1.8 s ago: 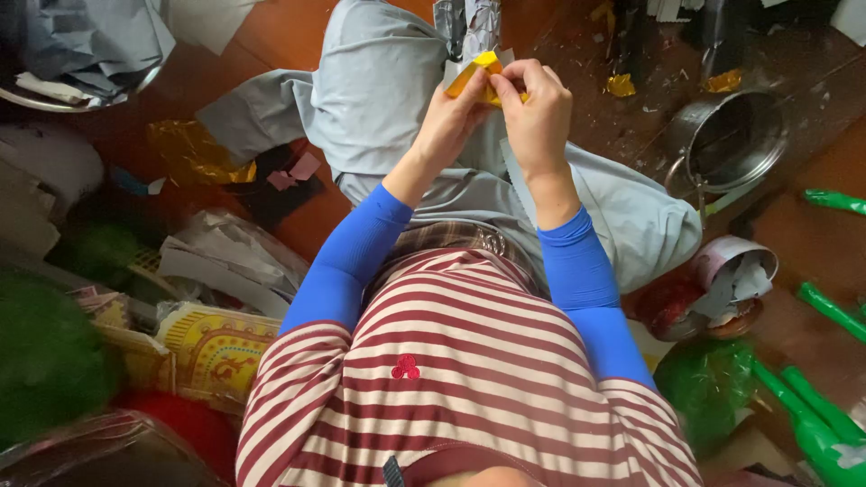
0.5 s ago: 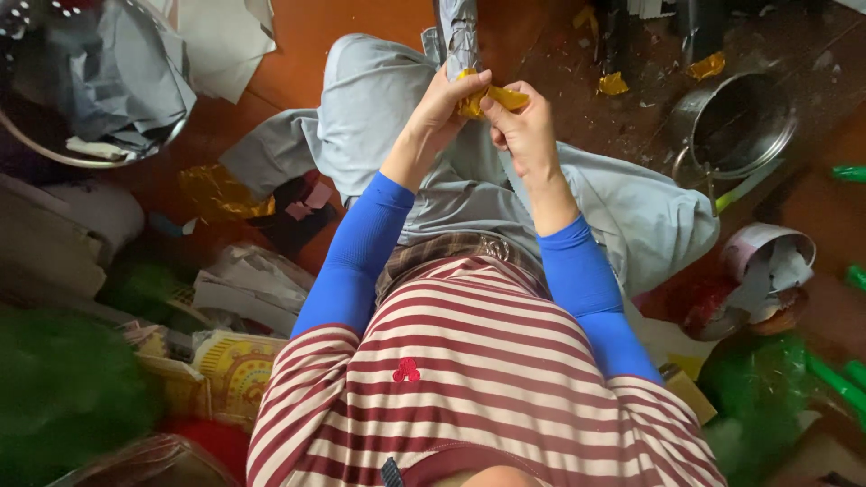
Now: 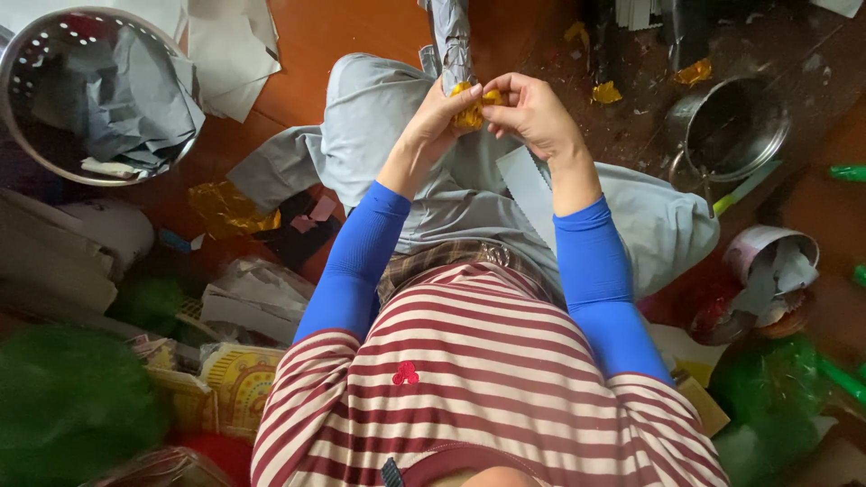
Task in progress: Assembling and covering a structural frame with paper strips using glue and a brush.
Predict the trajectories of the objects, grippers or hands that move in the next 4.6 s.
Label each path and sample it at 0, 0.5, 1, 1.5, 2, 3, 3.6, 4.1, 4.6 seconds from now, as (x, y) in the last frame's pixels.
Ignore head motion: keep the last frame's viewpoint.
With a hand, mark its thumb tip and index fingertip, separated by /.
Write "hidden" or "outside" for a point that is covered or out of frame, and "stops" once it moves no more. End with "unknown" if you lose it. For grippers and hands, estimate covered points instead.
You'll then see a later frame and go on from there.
paper-covered bamboo animal frame: (453, 41) (455, 44) (456, 43) (448, 55) outside outside (447, 3) (453, 6) outside
gold foil piece: (472, 107) (470, 109) (469, 111) (462, 116) (455, 117) (462, 122) (464, 109) (469, 114) (476, 104)
black-and-white paper strip: (525, 187) (525, 187) (525, 187) (532, 203) (525, 201) (647, 184) (611, 149) (562, 103) (529, 62)
left hand: (478, 86)/(473, 75) (472, 84)/(477, 81) (479, 88)/(479, 81) (470, 91)/(470, 78) (459, 96)/(469, 85) (465, 81)/(474, 77) (441, 55)/(447, 47) (433, 79)/(439, 71) (440, 74)/(449, 82)
right hand: (483, 110)/(483, 94) (482, 92)/(482, 92) (479, 87)/(489, 78) (522, 193)/(545, 157) (532, 190)/(542, 182) (694, 122)/(710, 118) (629, 102)/(629, 70) (490, 108)/(479, 63) (514, 68)/(519, 57)

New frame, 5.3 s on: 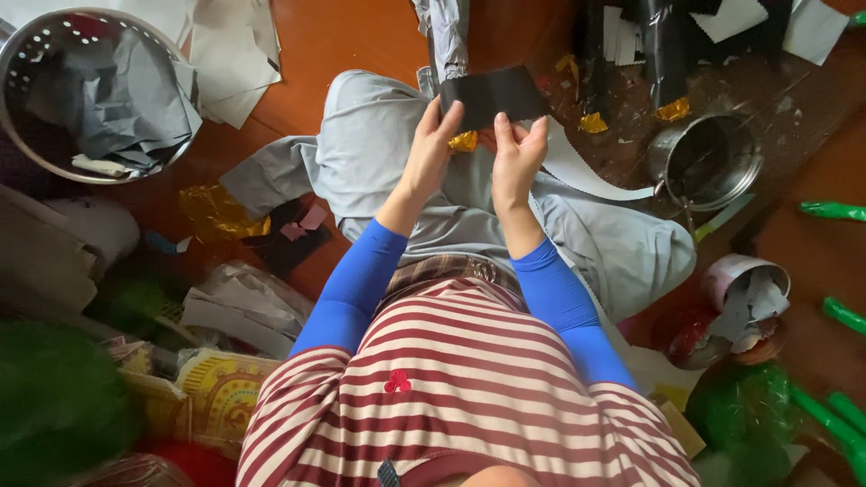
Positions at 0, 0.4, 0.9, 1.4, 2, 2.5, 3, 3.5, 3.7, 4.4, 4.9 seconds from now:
paper-covered bamboo animal frame: (448, 34) (448, 35) (451, 42) (452, 34) (453, 33) (452, 28) outside outside (454, 17) (457, 32) (460, 31)
black-and-white paper strip: (521, 101) (511, 101) (533, 128) (539, 141) (418, 104) (367, 50) (478, 34) (501, 68) (553, 73) (552, 96) (377, 59)
left hand: (457, 104)/(462, 91) (478, 117)/(465, 99) (441, 102)/(470, 103) (443, 118)/(442, 90) (425, 135)/(449, 142) (386, 60)/(382, 47) (503, 91)/(495, 87) (480, 105)/(473, 91) (485, 104)/(475, 84) (483, 115)/(471, 83) (360, 44)/(288, 20)
right hand: (502, 115)/(516, 112) (506, 124)/(506, 137) (455, 101)/(488, 73) (446, 103)/(441, 103) (448, 91)/(439, 81) (431, 110)/(468, 40) (496, 73)/(488, 92) (561, 58)/(577, 40) (592, 80)/(586, 82) (448, 79)/(470, 80) (452, 74)/(442, 73)

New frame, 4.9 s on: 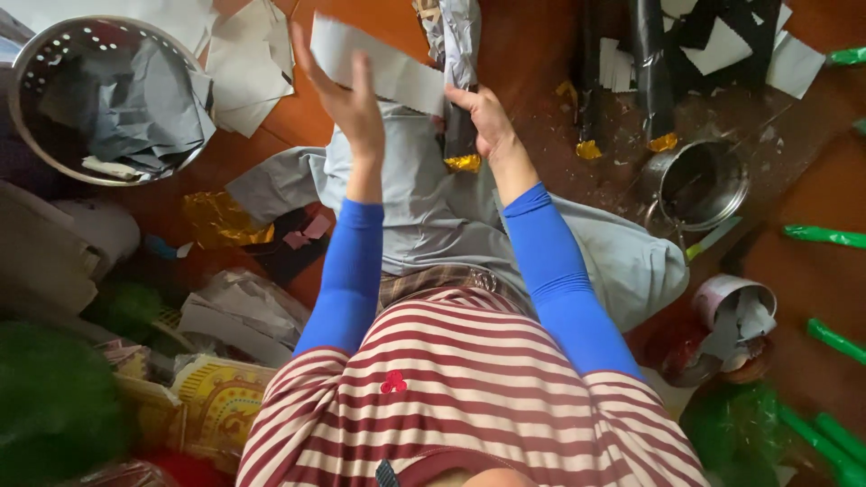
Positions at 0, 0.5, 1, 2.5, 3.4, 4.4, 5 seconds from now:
paper-covered bamboo animal frame: (457, 47) (445, 17) (446, 2) outside outside outside outside
black-and-white paper strip: (379, 70) (558, 50) (515, 66) outside (486, 48) (453, 42) outside
left hand: (363, 55)/(296, 29) (515, 44)/outside (473, 83)/(474, 76) (504, 10)/outside (475, 66)/(444, 43) outside (459, 19)/(470, 22)
right hand: (449, 87)/(439, 87) (492, 74)/(487, 85) (499, 79)/(490, 94) (467, 47)/(470, 36) (487, 61)/(491, 44) (428, 44)/(463, 12) (493, 11)/(490, 18)

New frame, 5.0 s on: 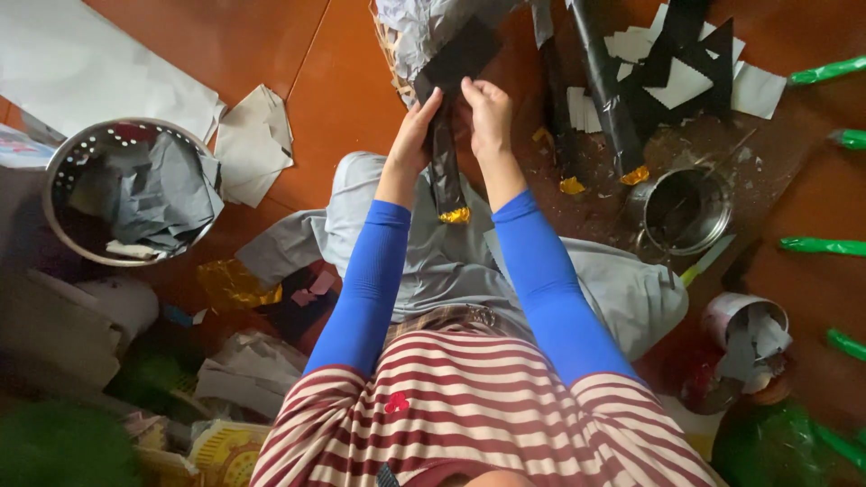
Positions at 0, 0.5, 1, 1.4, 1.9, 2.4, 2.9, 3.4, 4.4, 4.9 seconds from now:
paper-covered bamboo animal frame: (453, 16) (430, 42) (441, 41) (446, 24) (448, 21) (452, 30) (457, 14) (467, 7) outside (477, 12)
gold foil piece: (455, 215) (448, 211) (455, 213) (455, 213) (468, 213) (473, 210) (470, 211) (469, 208) (480, 207) (484, 209)
black-and-white paper strip: (456, 61) (447, 66) (448, 90) (466, 82) (481, 83) (460, 147) (447, 124) (452, 110) (457, 113) (461, 117)
left hand: (436, 89)/(447, 90) (444, 89)/(447, 100) (462, 107)/(446, 108) (439, 97)/(462, 104) (467, 107)/(465, 117) (461, 113)/(473, 116) (432, 102)/(457, 112) (420, 66)/(432, 81) (441, 96)/(426, 71) (433, 76)/(440, 68)
right hand: (465, 80)/(464, 86) (427, 173)/(446, 134) (431, 148)/(438, 121) (490, 69)/(487, 81) (511, 75)/(523, 85) (426, 86)/(460, 82) (426, 77)/(423, 76) (442, 157)/(463, 118) (453, 160)/(467, 122) (455, 162)/(466, 130)

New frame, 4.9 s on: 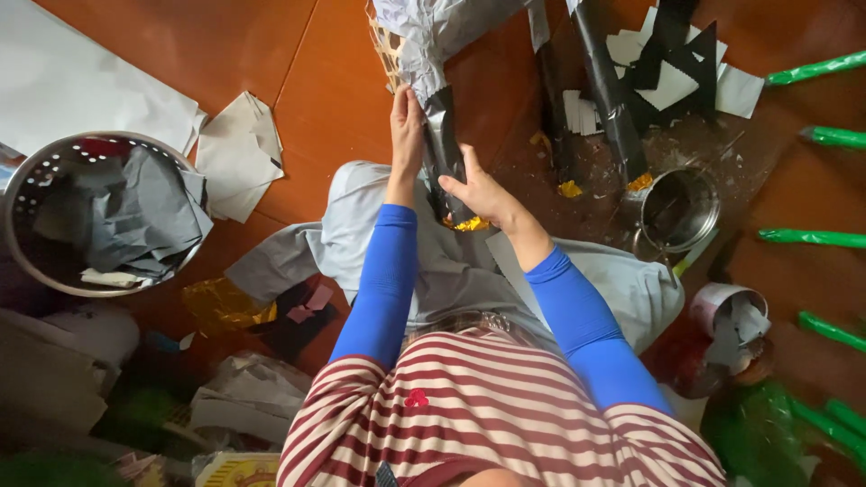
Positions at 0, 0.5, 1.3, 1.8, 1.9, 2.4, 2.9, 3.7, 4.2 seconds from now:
paper-covered bamboo animal frame: (453, 27) (456, 17) (308, 13) (275, 60) (279, 81) (292, 170) stops
gold foil piece: (471, 223) (472, 214) (441, 269) (404, 268) (398, 268) (373, 233) stops
black-and-white paper strip: (442, 133) (444, 128) (417, 161) (369, 176) (366, 184) (351, 188) stops
black-and-white paper strip: (501, 257) (501, 257) (501, 257) (501, 257) (501, 257) (501, 257) (465, 305) (458, 251) (458, 246)
left hand: (412, 91)/(418, 82) (407, 125)/(392, 109) (322, 217)/(261, 177) (306, 229)/(247, 204) (290, 229)/(234, 204) (265, 278)/(284, 281) (435, 267)/(425, 235) (346, 177)/(348, 173) (427, 244)/(440, 210)
right hand: (440, 178)/(448, 145) (440, 166)/(450, 134) (415, 216)/(411, 164) (381, 223)/(377, 195) (384, 232)/(379, 181) (484, 302)/(501, 261) (492, 284)/(494, 271) (490, 291)/(493, 288) (475, 278)/(473, 274)

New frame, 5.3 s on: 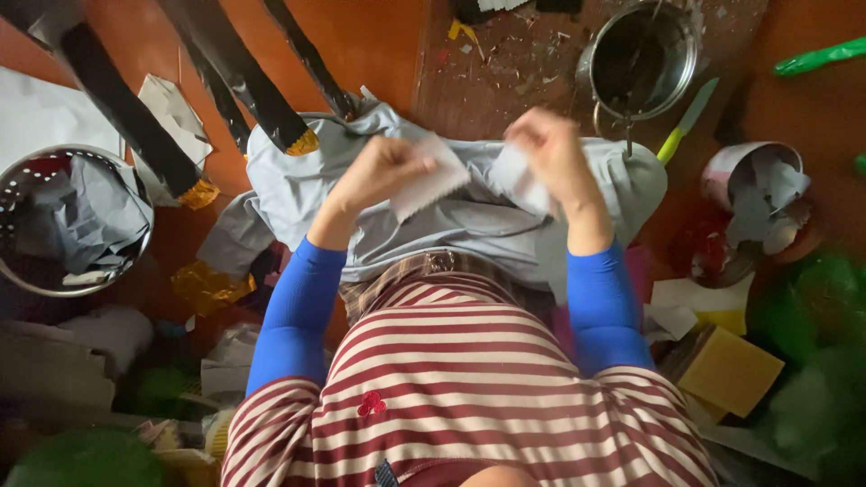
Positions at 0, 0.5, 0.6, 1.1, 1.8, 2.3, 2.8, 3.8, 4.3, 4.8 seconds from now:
black-and-white paper strip: (440, 176) (422, 106) (431, 104) (482, 52) (476, 65) (472, 63) (459, 49) (461, 77) (461, 98) (459, 89)
thin glue brush: (643, 43) (643, 43) (643, 43) (643, 43) (619, 98) (595, 59) (479, 4) (488, 76) (492, 110) (480, 47)
left hand: (437, 180)/(430, 181) (406, 113)/(417, 108) (434, 131)/(428, 93) (444, 133)/(440, 111) (439, 131)/(432, 123) (440, 135)/(436, 133) (442, 144)/(447, 138) (443, 111)/(461, 110) (437, 164)/(454, 166) (437, 176)/(452, 173)
right hand: (508, 132)/(508, 134) (445, 141)/(464, 93) (426, 141)/(452, 88) outside (586, 133)/(600, 121) (573, 114)/(560, 111) (505, 47)/(491, 27) (510, 219)/(505, 198) (519, 172)/(509, 137) (495, 114)/(489, 76)

